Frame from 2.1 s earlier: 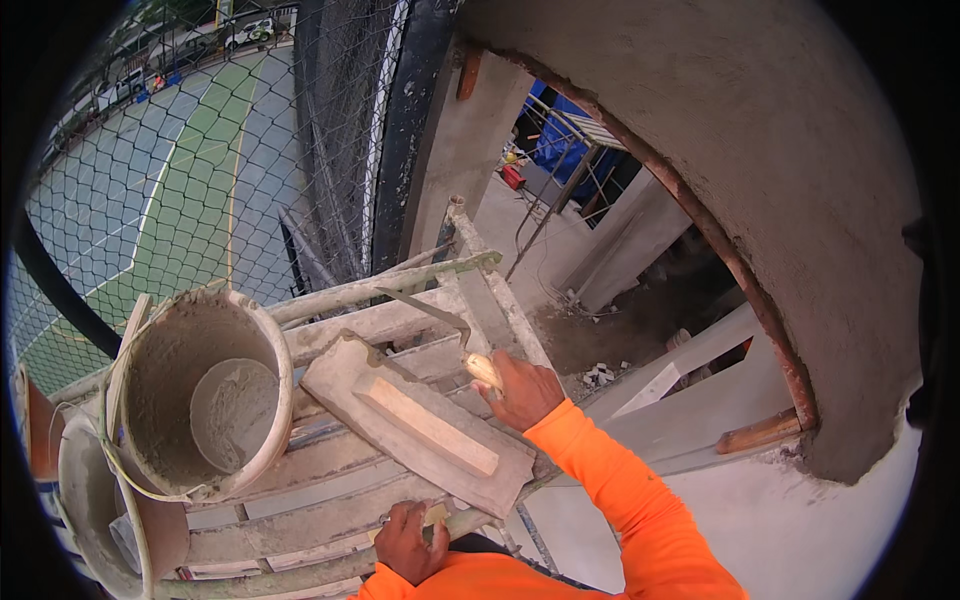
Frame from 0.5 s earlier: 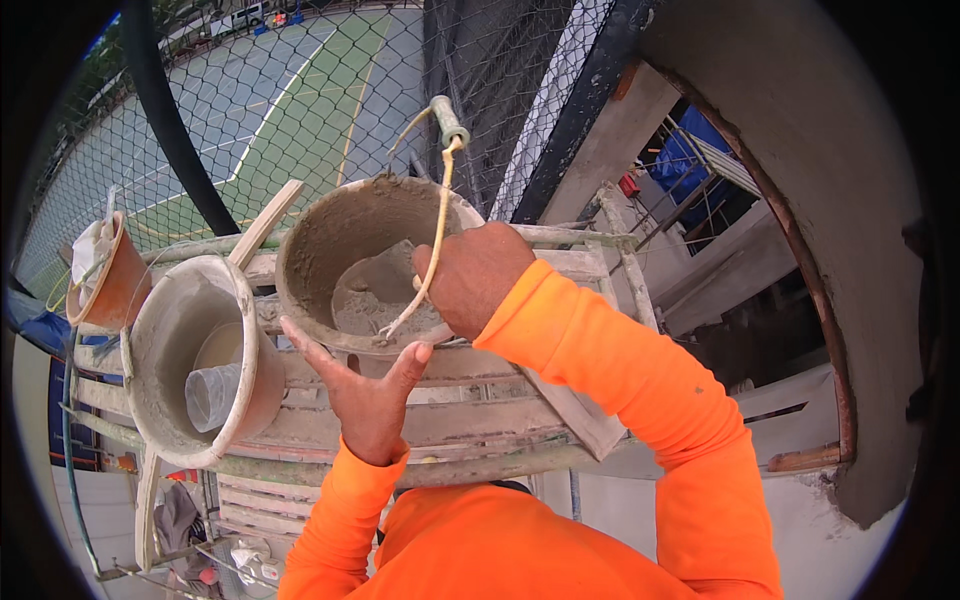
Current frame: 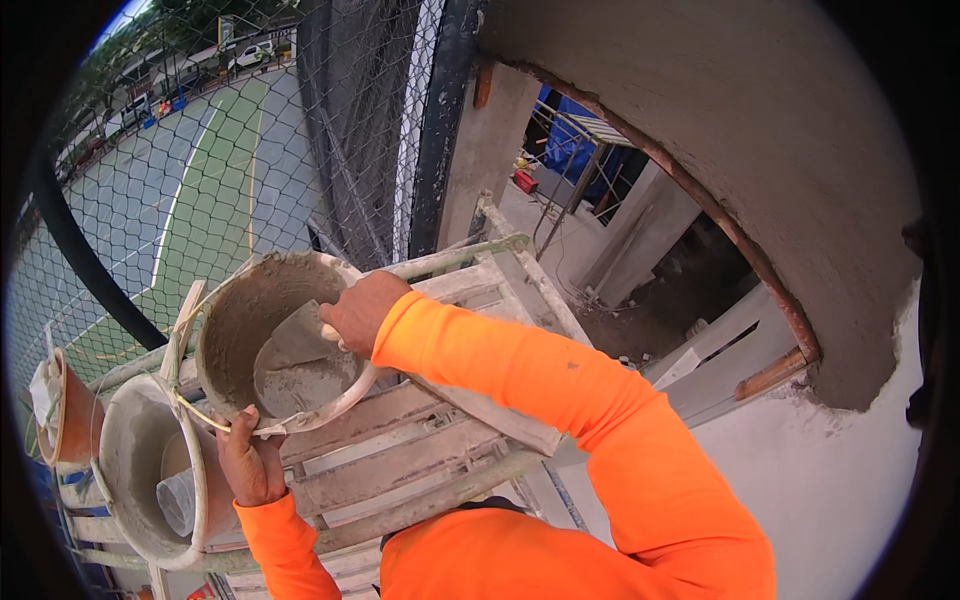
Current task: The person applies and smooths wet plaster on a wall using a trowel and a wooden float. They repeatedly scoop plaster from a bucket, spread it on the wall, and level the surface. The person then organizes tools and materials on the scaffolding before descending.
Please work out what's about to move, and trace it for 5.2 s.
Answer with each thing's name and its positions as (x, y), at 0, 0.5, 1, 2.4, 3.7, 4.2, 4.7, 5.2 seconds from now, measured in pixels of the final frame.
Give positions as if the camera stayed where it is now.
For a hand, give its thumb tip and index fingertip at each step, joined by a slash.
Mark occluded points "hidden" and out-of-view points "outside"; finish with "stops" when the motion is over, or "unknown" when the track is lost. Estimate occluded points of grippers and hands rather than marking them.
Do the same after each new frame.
metal trowel with wooden handle: (312, 333) (351, 325) (382, 359) (553, 150) (387, 353) (481, 191) (553, 166) (390, 316)
plaster bucket with yellow wire handle: (285, 342) (331, 354) (346, 362) (270, 372) (332, 342) (284, 366) (307, 346) (347, 330)
left hand: (246, 413)/(235, 394) (316, 441)/(268, 409) (358, 457)/(289, 408) (242, 463)/(225, 445) (354, 433)/(276, 400) (253, 461)/(229, 444) (274, 440)/(245, 425) (364, 419)/(288, 367)
right hand: (349, 339)/(347, 323) (406, 339)/(400, 321) (430, 361)/(430, 340) (579, 167)/(580, 175) (444, 346)/(441, 319) (523, 205)/(528, 197) (567, 184)/(570, 188) (433, 308)/(422, 299)

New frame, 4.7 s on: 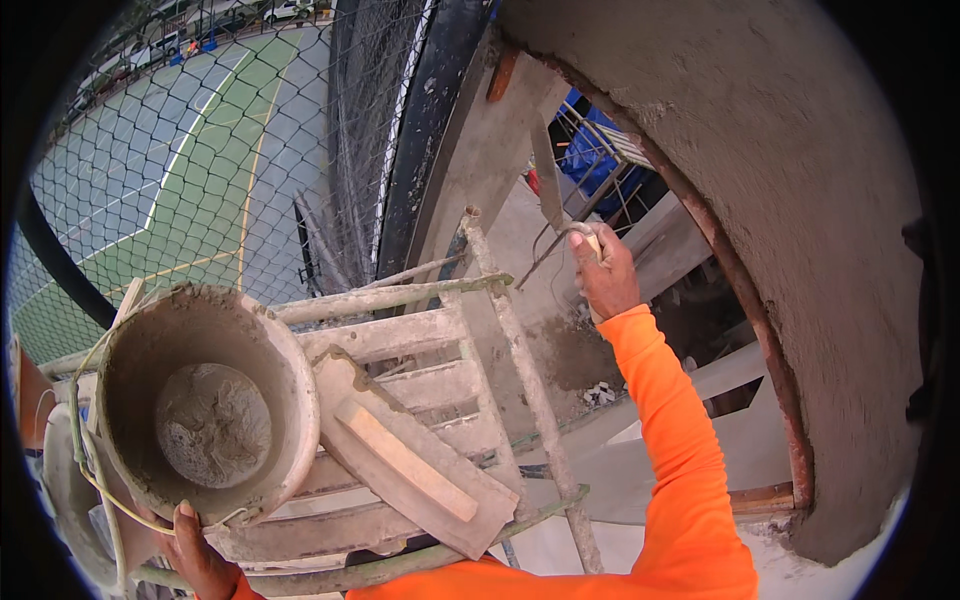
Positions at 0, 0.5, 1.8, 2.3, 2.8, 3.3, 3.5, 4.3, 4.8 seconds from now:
metal trowel with wooden handle: (558, 202) (309, 379) (745, 406) (386, 448) (201, 403) stops
plaster bucket with yellow wire handle: (209, 408) (233, 420) (183, 374) (207, 388) (179, 406) (180, 417) stops
wooden plastering float: (410, 454) (410, 454) (410, 454) (410, 454) (390, 455) (414, 458) (411, 468) (495, 428) (711, 459)
left hand: (174, 509)/(152, 479) (252, 523)/(170, 460) (129, 441)/(137, 426) (168, 471)/(147, 442) (150, 495)/(145, 465) (413, 528)/(386, 496) (452, 492)/(414, 486) (511, 432)/(479, 414) (732, 525)/(708, 493)
right hand: (571, 235)/(575, 237) (350, 391)/(336, 380) (741, 455)/(727, 455) (461, 520)/(479, 493) (381, 500)/(393, 469) (433, 505)/(452, 480) (453, 532)/(465, 498) (596, 548)/(620, 531) (715, 538)/(745, 520)

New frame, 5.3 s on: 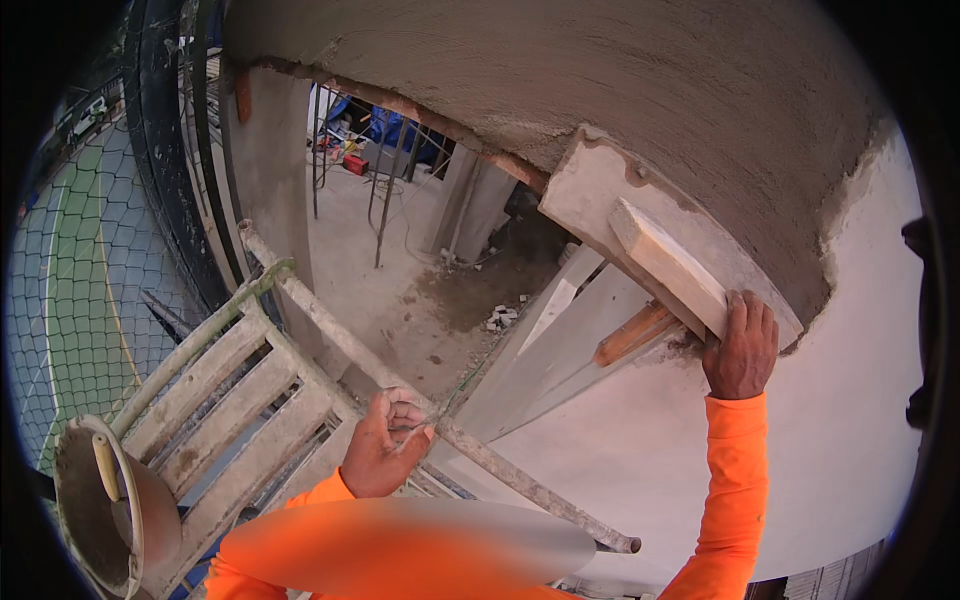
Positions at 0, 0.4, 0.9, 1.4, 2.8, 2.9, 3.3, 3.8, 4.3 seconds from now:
wooden plastering float: (667, 252) (577, 155) (515, 72) (663, 222) (395, 17) (392, 12) (377, 49) (656, 230) (586, 355)
left hand: (429, 432)/(410, 395) (355, 439)/(338, 413) (365, 447)/(347, 421) (247, 445)/(227, 424) (309, 427)/(266, 396) (309, 426)/(265, 396) (306, 426)/(262, 395) (286, 423)/(252, 397) (303, 457)/(277, 430)
right hand: (723, 327)/(731, 291) (640, 215)/(640, 174) (553, 87)/(538, 56) (726, 299)/(726, 254) (434, 24)/outside (425, 20)/outside (386, 83)/(371, 32) (711, 311)/(707, 262) (614, 439)/(635, 407)

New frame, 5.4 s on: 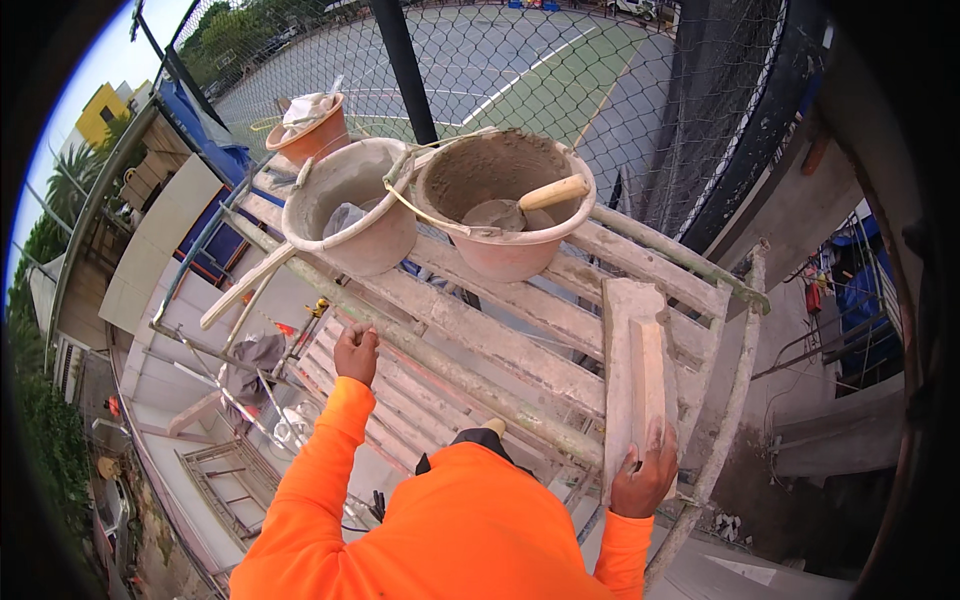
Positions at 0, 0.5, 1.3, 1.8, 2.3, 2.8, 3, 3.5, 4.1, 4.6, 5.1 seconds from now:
wooden plastering float: (642, 382) (634, 367) (591, 335) (583, 336) (580, 341) (580, 341) (580, 341) (580, 341) (581, 339) (591, 354) (625, 380)
left hand: (373, 331)/(373, 328) (422, 333)/(420, 334) (491, 303)/(493, 291) (500, 310)/(503, 298) (532, 322)/(535, 309) (557, 325)/(544, 333) (561, 333)/(551, 337) (574, 354)/(562, 333) (578, 365)/(559, 325) (584, 368)/(570, 344) (598, 381)/(584, 344)
right hand: (635, 454)/(659, 420) (626, 436)/(654, 405) (555, 396)/(591, 368) (544, 387)/(579, 359) (561, 434)/(586, 422) (595, 474)/(609, 468) (613, 487)/(628, 479) (637, 516)/(651, 509) (658, 529)/(672, 522) (651, 501)/(663, 491) (576, 442)/(627, 422)

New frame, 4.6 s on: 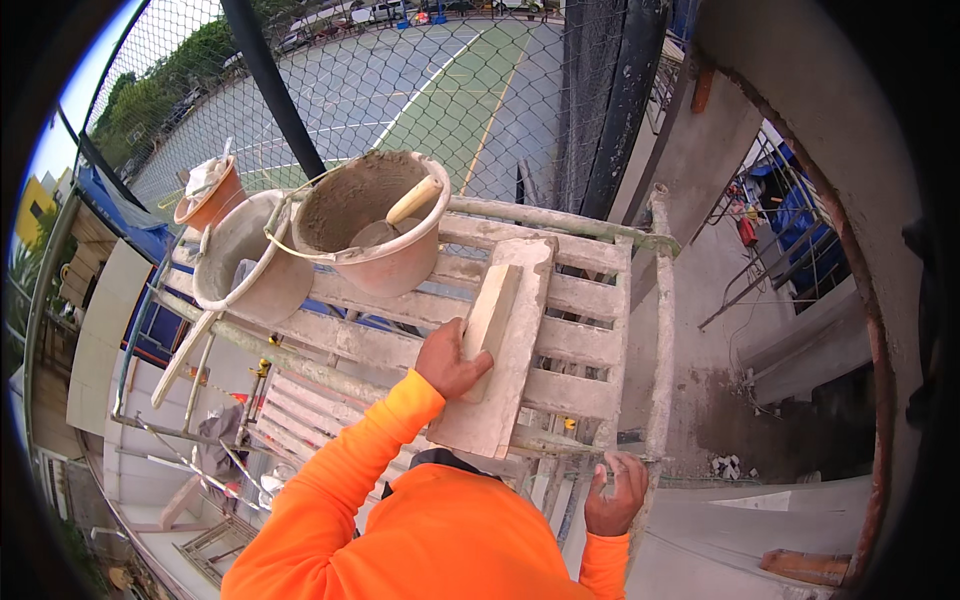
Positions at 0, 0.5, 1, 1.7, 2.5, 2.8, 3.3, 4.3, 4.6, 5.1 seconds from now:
plaster bucket with yellow wire handle: (374, 223) (374, 223) (377, 217) (377, 220) (491, 437) outside (474, 554) (480, 485) stops
wooden plastering float: (492, 342) (530, 357) (546, 364) (542, 457) (464, 552) (411, 550) (383, 523) (483, 522) stops
left hand: (486, 357)/(468, 337) (497, 365)/(479, 334) (306, 233)/(309, 217) (281, 170)/(304, 159) (359, 88)/(466, 151) (537, 596)/(555, 596) (491, 561)/(482, 556) (471, 467)/(467, 462) (460, 432)/(462, 415) (416, 511)/(429, 494)
right hand: (599, 468)/(608, 456) (499, 430)/(544, 398) (522, 386)/(572, 367) (507, 503)/(539, 508) (439, 564)/(460, 575) (445, 553)/(452, 566) (408, 532)/(412, 540) (435, 510)/(442, 516) (419, 504)/(423, 510) (435, 509)/(449, 513)

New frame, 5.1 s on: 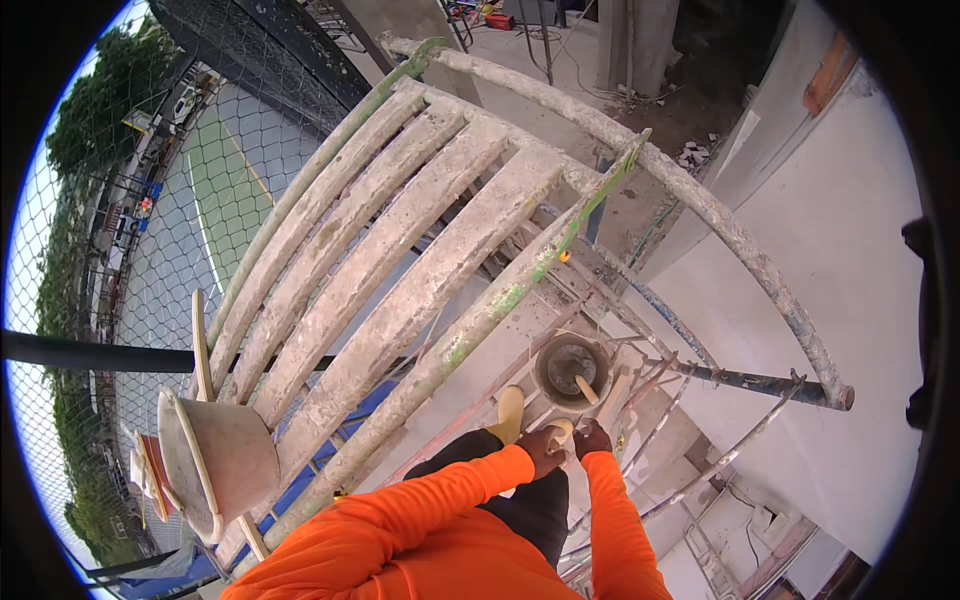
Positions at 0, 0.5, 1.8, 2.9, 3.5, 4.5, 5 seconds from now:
water bucket with plastic cup: (214, 462) (214, 462) (182, 462) (576, 488) (542, 446) (545, 444) (529, 449)
left hand: (562, 452)/(552, 428) (424, 515)/(433, 480) (205, 496)/(209, 470) (421, 433)/(409, 376) (382, 442)/(379, 394) (380, 448)/(381, 401) (275, 465)/(240, 447)
right hand: (573, 431)/(585, 419) (510, 348)/(515, 316) (56, 448)/(53, 442) (608, 498)/(621, 491) (540, 452)/(550, 456) (519, 471)/(538, 462) (576, 439)/(585, 426)

